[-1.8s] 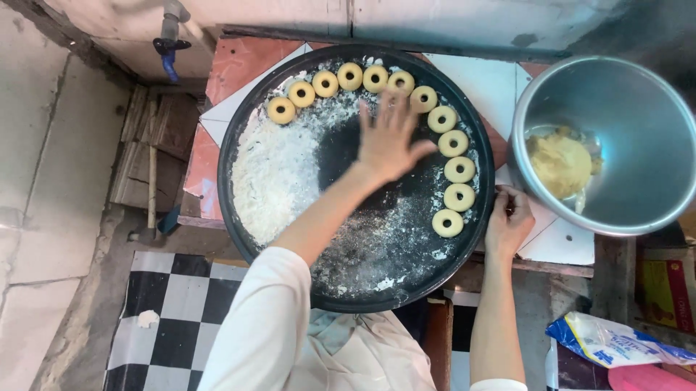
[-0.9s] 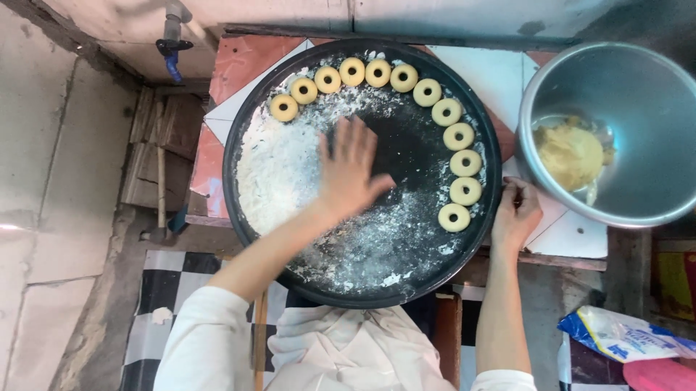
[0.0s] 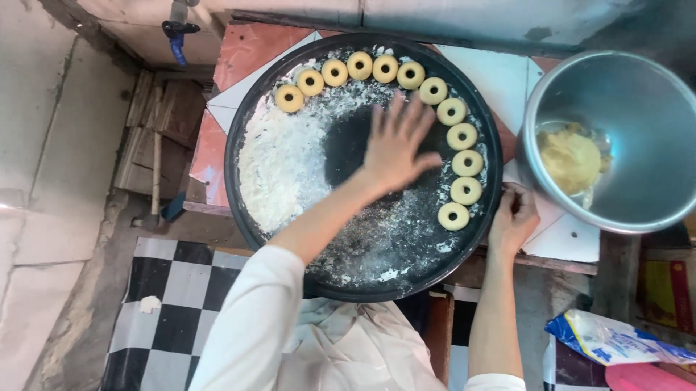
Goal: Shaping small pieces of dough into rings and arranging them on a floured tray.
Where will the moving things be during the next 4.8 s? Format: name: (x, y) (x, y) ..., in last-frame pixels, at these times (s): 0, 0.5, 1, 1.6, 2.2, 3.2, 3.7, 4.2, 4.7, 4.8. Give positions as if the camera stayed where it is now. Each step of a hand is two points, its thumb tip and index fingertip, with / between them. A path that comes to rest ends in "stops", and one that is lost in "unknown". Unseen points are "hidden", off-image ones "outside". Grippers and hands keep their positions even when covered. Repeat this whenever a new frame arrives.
left hand: (444, 157)/(435, 108) (429, 181)/(427, 143) (397, 190)/(404, 147) (389, 195)/(400, 150) (413, 196)/(401, 151) (396, 158)/(384, 131) (408, 199)/(414, 173) (410, 205)/(408, 164) (384, 190)/(387, 149) (428, 211)/(425, 170)

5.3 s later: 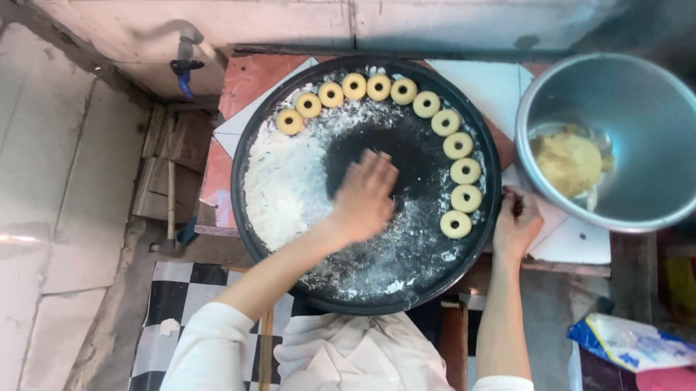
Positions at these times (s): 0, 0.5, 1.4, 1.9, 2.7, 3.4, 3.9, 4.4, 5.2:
left hand: (397, 202)/(397, 169) (328, 148)/(322, 130) (210, 186)/(225, 198) (205, 185)/(225, 197) (201, 187)/(230, 198) stops
right hand: (512, 195)/(507, 187) (518, 197)/(513, 188) (359, 157)/(380, 135) (331, 140)/(345, 112) (369, 185)/(377, 158) (322, 200)/(318, 169) (340, 203)/(343, 170) (377, 189)/(382, 157) (298, 186)/(302, 153)

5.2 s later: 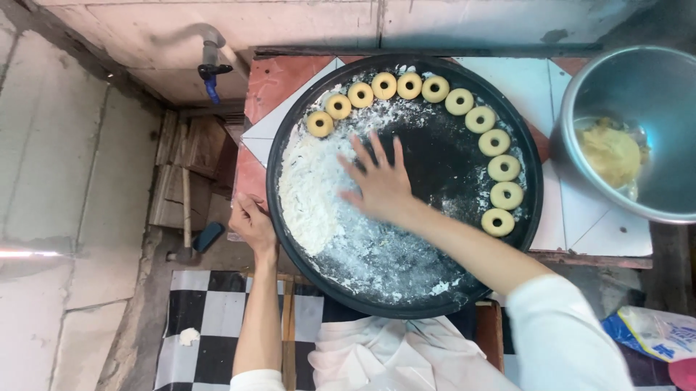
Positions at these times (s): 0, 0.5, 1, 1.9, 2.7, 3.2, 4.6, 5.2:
left hand: (237, 192)/(262, 202) (238, 192)/(263, 200) (238, 191)/(262, 200) (246, 164)/(220, 154) (467, 209)/(435, 161) (432, 186)/(401, 154) (491, 158)/(472, 126) (466, 154)/(454, 121)
right hand: (338, 191)/(338, 157) (356, 205)/(361, 167) (389, 188)/(397, 149) (452, 143)/(457, 144) (557, 208)/(549, 215) stops

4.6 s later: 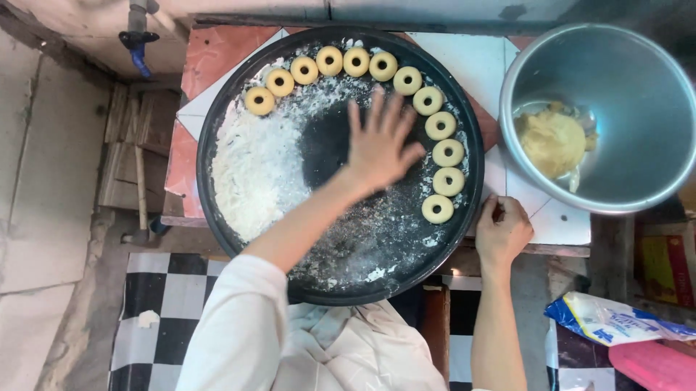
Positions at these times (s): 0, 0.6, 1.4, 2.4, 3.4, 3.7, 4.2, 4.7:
small pale yellow dough ball: hidden hidden (323, 164) hidden hidden (318, 231) (327, 232) (336, 232)
left hand: (428, 144)/(414, 109) (407, 139)/(396, 104) (319, 138)/(340, 155) (259, 168)/(347, 120) (312, 203)/(364, 127) (234, 197)/(313, 105) (343, 166)/(360, 142) (334, 217)/(343, 142)
right hand: (496, 196)/(493, 204) (497, 198)/(494, 204) (491, 198)/(476, 201) (307, 199)/(322, 133) (311, 265)/(321, 178) (294, 250)/(333, 144) (325, 233)/(343, 134) (340, 220)/(368, 142)

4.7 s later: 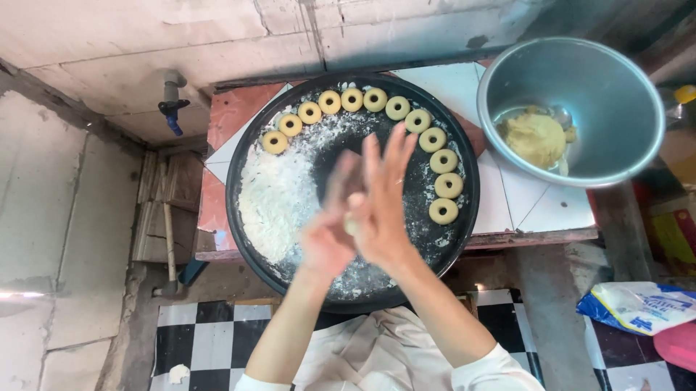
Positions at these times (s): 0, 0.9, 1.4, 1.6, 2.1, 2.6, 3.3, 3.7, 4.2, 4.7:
small pale yellow dough ball: (351, 224) (320, 228) (328, 219) (331, 216) (323, 233) hidden hidden (338, 228) (353, 204) (334, 215)
left hand: (348, 212)/(347, 153) (248, 192)/(301, 140) (306, 200)/(336, 168) (294, 185)/(330, 145) (308, 197)/(330, 152) (292, 213)/(348, 166) (280, 210)/(331, 148) (359, 190)/(359, 154) (340, 217)/(344, 158) (301, 200)/(323, 145)
right hand: (353, 204)/(366, 140) (285, 255)/(284, 194) (358, 195)/(352, 153) (320, 228)/(317, 168) (330, 234)/(344, 158) (334, 221)/(338, 150) (317, 246)/(326, 166) (338, 196)/(348, 139) (358, 187)/(364, 135) (341, 223)/(345, 161)

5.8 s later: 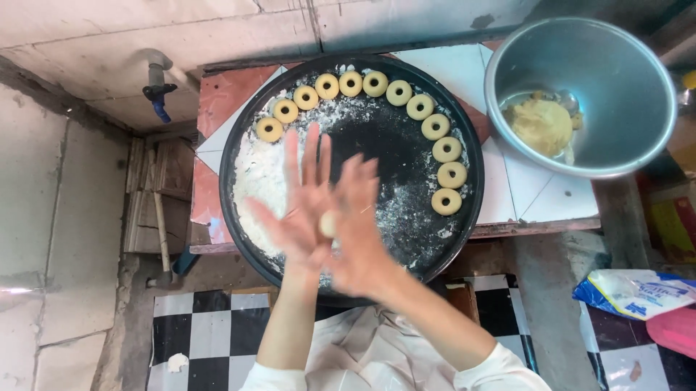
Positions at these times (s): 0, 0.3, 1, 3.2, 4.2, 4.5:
small pale yellow dough ball: (328, 224) (344, 213) (342, 225) (361, 217) hidden hidden
left hand: (255, 201)/(305, 138) (253, 203)/(319, 141) (319, 224)/(327, 155) (358, 217)/(341, 165) (321, 224)/(330, 170) (343, 217)/(333, 153)
right hand: (315, 251)/(319, 179) (327, 222)/(354, 145) (343, 211)/(351, 149) (367, 205)/(374, 134) (332, 257)/(337, 181) (341, 264)/(349, 173)

